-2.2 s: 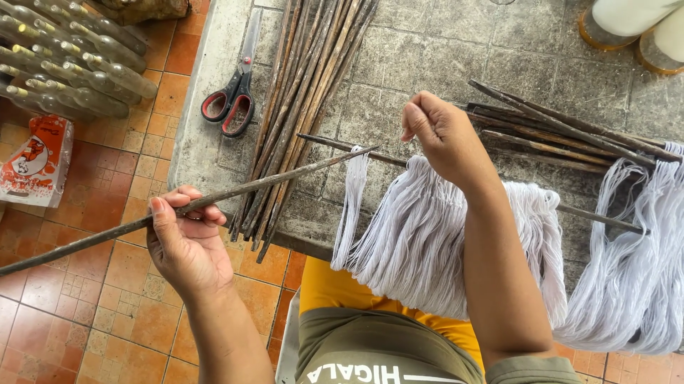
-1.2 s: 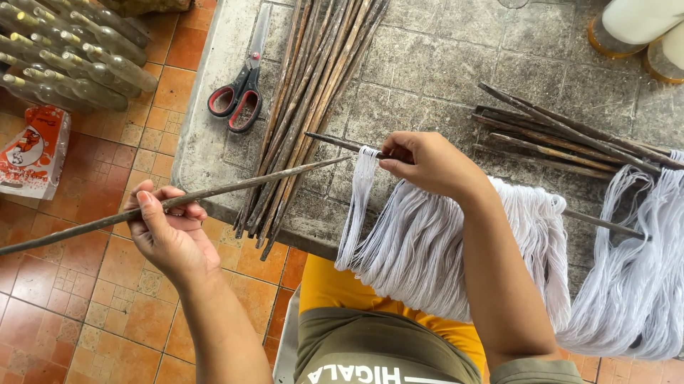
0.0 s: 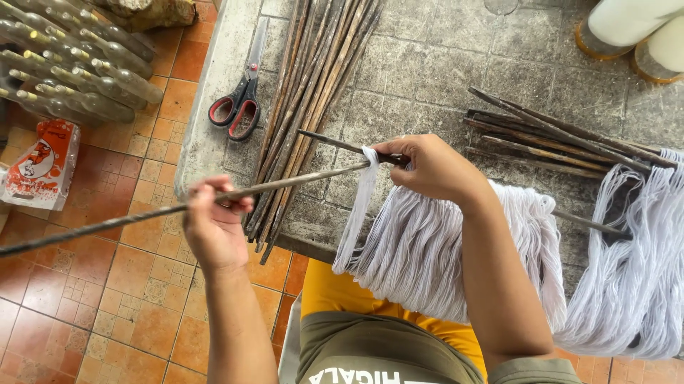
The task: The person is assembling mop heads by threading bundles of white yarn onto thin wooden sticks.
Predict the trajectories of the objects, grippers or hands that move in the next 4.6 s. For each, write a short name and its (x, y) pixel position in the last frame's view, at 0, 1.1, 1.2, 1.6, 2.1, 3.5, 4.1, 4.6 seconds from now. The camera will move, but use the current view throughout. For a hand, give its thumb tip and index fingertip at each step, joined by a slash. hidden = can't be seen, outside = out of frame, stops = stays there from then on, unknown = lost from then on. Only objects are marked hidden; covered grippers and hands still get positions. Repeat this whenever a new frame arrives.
long thin wooden stick: (203, 202) (309, 167) (351, 145) (421, 157) (409, 171) (425, 177) (424, 179) (427, 184)
small white yarn bundle: (357, 210) (359, 241) (403, 206) (445, 239) (434, 217) (416, 216) stops
wooden stick loaded with white yarn: (447, 237) (447, 271) stops
left hand: (206, 187)/(221, 182) (360, 209)/(353, 154) (420, 218)/(436, 159) (419, 328)/(415, 325) (422, 250)/(422, 230) (413, 244)/(408, 215) (409, 229)/(406, 231) (417, 235)/(396, 233)
right hand: (402, 178)/(373, 156) (385, 205)/(374, 174) (419, 201)/(410, 170) (457, 182)/(446, 165) (430, 225)/(427, 187) (431, 222)/(428, 187) (433, 221)/(431, 189) (432, 225)/(431, 191)

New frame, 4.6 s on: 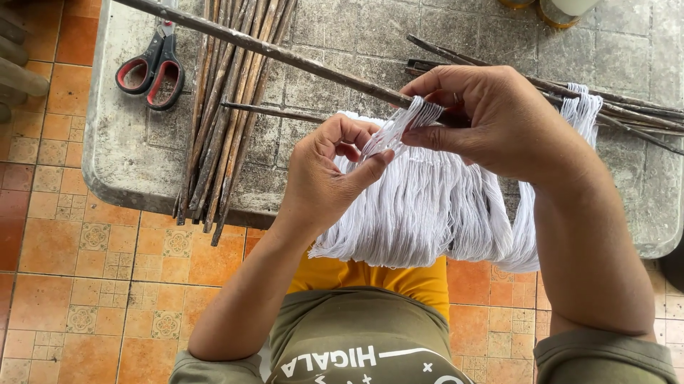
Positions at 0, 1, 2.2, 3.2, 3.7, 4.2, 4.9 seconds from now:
long thin wooden stick: (393, 97) (392, 94) (467, 74) hidden hidden hidden hidden
small white yarn bundle: (387, 139) (379, 131) (459, 133) (559, 167) stops
wooden stick loaded with white yarn: (417, 201) (417, 201) (417, 201) (429, 182) (405, 181) (439, 269) (387, 185)
left hand: (389, 153)/(368, 154) (383, 146)/(381, 137) (451, 200)/(468, 163) (397, 145)/(415, 123) (325, 143)/(330, 123) (347, 276)/(371, 237) (337, 119)/(329, 114)
right hand: (403, 140)/(398, 106) (399, 140)/(391, 103) (505, 107)/(512, 87) (566, 120)/(568, 101) (478, 147)/(474, 128) (549, 291)/(506, 249) (358, 122)/(355, 109)

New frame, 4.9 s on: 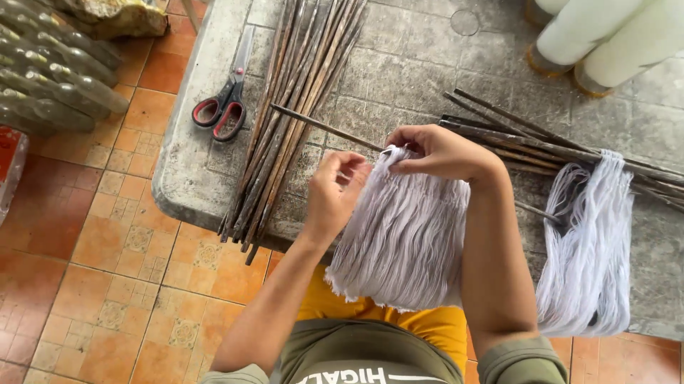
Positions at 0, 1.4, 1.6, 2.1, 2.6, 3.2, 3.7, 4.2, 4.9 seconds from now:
wooden stick loaded with white yarn: (411, 229) (422, 227) (426, 224) (420, 226) (428, 226) (426, 224) (417, 223) (418, 221) (420, 216)
small white yarn bundle: hidden (360, 181) (357, 202) (347, 201) (353, 198) (356, 190) stops
left hand: (371, 166)/(364, 161) (362, 185)/(377, 192) (348, 259)/(350, 282) (348, 196)/(338, 180) (373, 172)/(376, 171) (378, 190)/(365, 175) (361, 184)/(354, 178) (357, 179)/(349, 174) (354, 177)/(351, 176)
right hand: (390, 171)/(389, 159) (388, 164)/(372, 151) (389, 166)/(359, 137) (367, 163)/(356, 142) (364, 162)/(360, 144) (363, 172)/(360, 143) (363, 173)/(359, 147) (368, 170)/(362, 147) (366, 171)/(356, 141)

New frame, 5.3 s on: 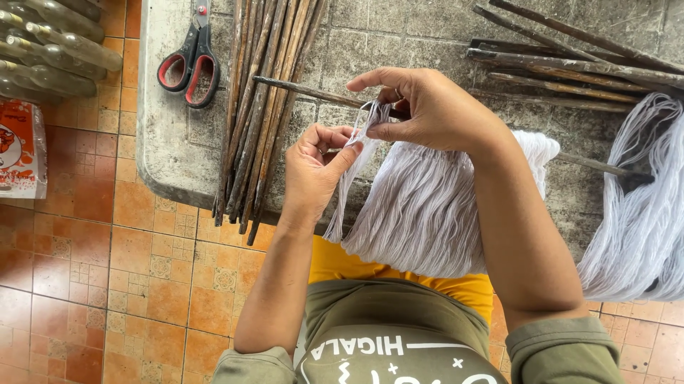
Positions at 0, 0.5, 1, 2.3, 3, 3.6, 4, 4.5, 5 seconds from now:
left hand: (360, 146)/(346, 145) (370, 155)/(360, 133) (360, 144)/(350, 140) (355, 142)/(348, 139) (359, 135)/(345, 131) (372, 146)/(367, 137) (363, 148)/(355, 130) (347, 142)/(341, 139) (340, 137)/(336, 135)
right hand: (370, 138)/(349, 92) (365, 137)/(349, 97) (367, 138)/(350, 97) (378, 137)/(356, 98) (384, 138)/(357, 93) (378, 133)/(354, 94) (366, 139)/(351, 100) (367, 131)/(351, 100) (367, 131)/(351, 100)

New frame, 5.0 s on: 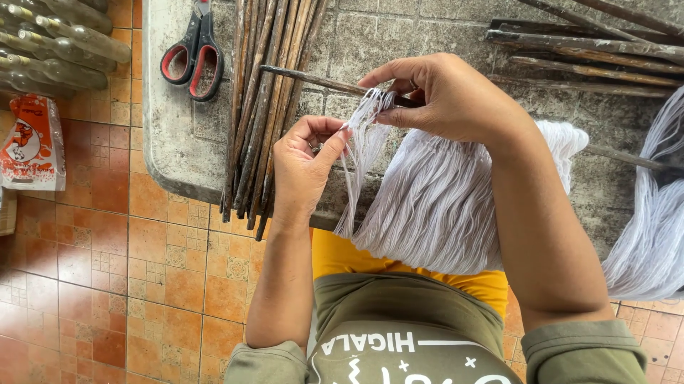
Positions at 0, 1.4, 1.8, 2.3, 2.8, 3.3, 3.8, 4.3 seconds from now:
left hand: (348, 131)/(344, 129) (368, 137)/(361, 119) (362, 134)/(357, 125) (364, 139)/(358, 121) (373, 132)/(369, 128) (363, 134)/(358, 132) (379, 135)/(357, 135) (379, 135)/(370, 115)

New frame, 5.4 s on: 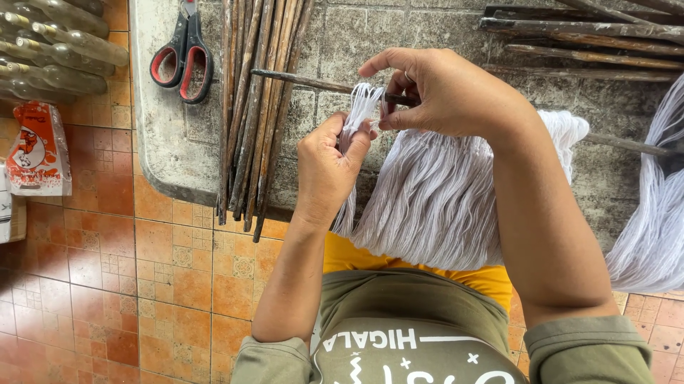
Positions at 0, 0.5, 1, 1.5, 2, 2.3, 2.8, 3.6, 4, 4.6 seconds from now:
wooden stick loaded with white yarn: (457, 190) (458, 192) (457, 196) (440, 204) (448, 199) (448, 202) (439, 212) (441, 209) (441, 202) (439, 198)
small white yarn bundle: (355, 149) (348, 154) (357, 158) (328, 170) (326, 157) (344, 172) (326, 145) (322, 171) (330, 161) (332, 160)
left hand: (367, 124)/(363, 134) (352, 135)/(366, 134) (365, 209)/(378, 226) (338, 177)/(314, 140) (349, 132)/(358, 133) (357, 258)/(360, 244) (377, 176)/(375, 171) (318, 177)/(309, 154) (342, 146)/(328, 111) (321, 141)/(321, 138)
right hand: (381, 130)/(361, 81) (407, 138)/(394, 104) (387, 118)/(360, 88) (335, 129)/(338, 88) (380, 144)/(347, 92) (382, 119)/(334, 75) (370, 120)/(329, 79) (334, 121)/(335, 104) (338, 125)/(333, 91) (335, 129)/(329, 101)

